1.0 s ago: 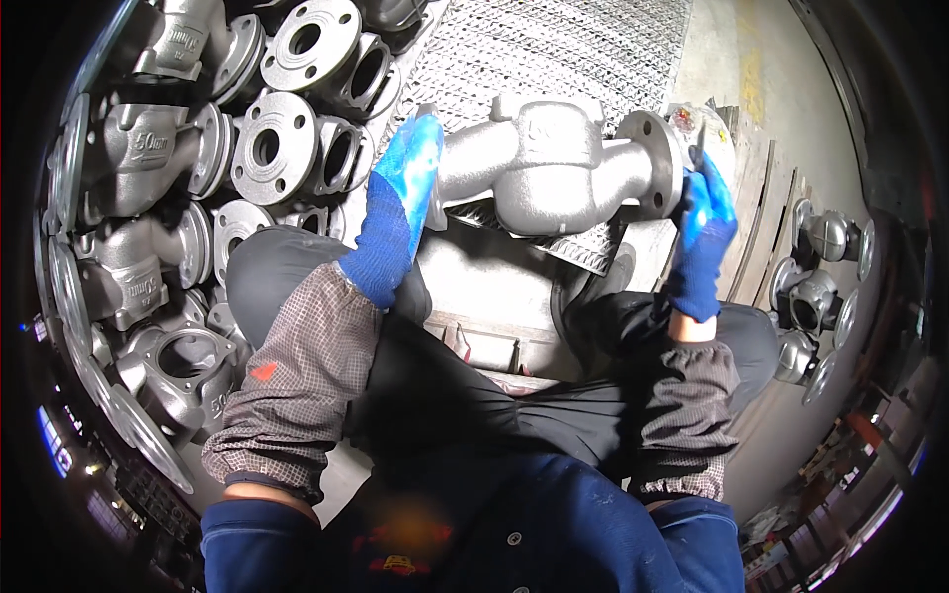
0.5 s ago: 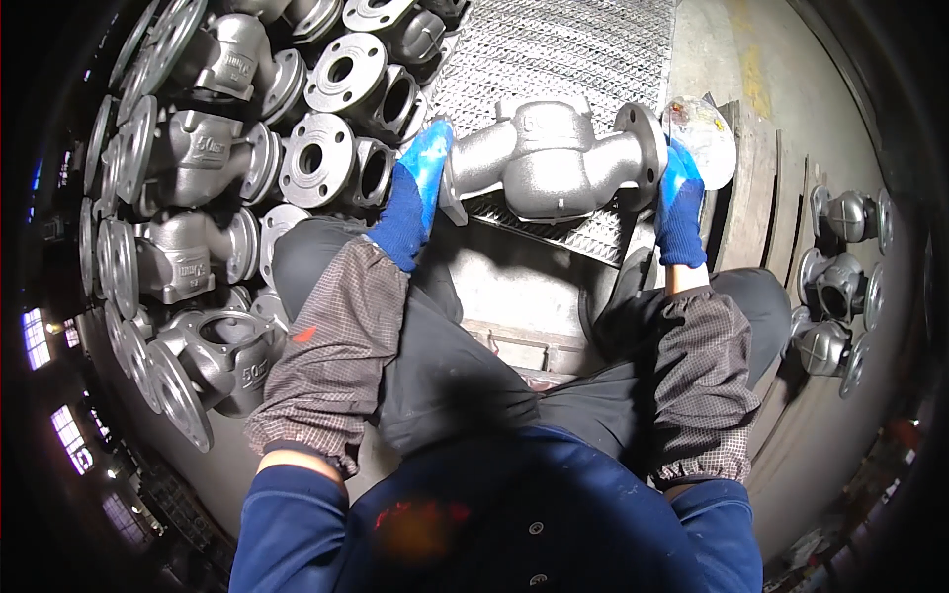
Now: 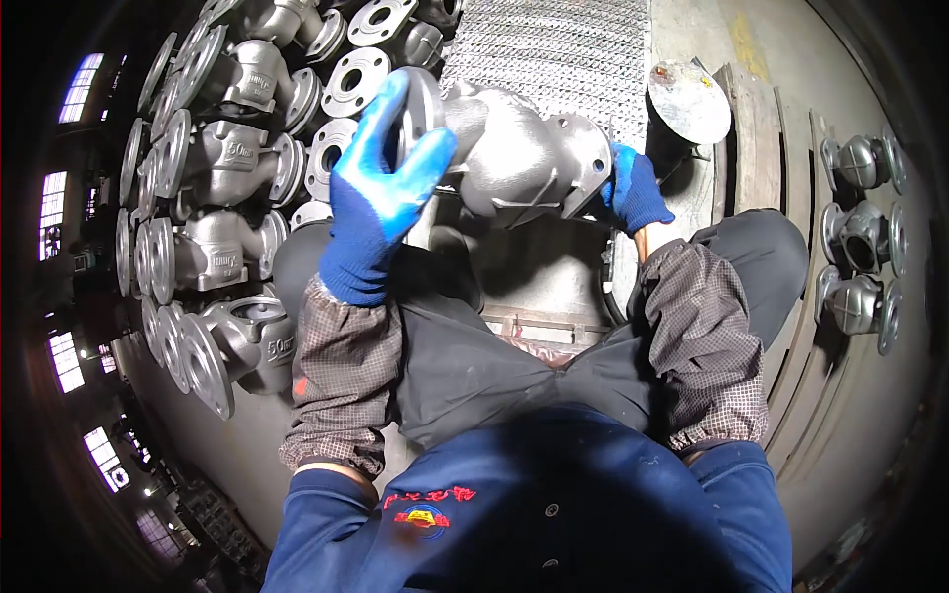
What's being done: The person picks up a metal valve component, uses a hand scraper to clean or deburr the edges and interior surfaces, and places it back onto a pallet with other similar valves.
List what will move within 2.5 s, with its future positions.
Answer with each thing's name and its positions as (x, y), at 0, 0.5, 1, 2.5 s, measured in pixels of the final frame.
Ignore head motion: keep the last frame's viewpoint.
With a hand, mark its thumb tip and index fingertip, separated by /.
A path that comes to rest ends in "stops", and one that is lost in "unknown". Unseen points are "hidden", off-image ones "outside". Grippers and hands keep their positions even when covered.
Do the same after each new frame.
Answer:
silver flanged metal valve body: (507, 153) (534, 132) (552, 137) (810, 407)
left hand: (450, 132)/(407, 79) (551, 145)/(509, 67) (439, 129)/(446, 100) (835, 415)/(819, 405)
right hand: (602, 167)/(602, 155) (683, 56)/(650, 43) (603, 70)/(583, 49) (831, 441)/(828, 435)

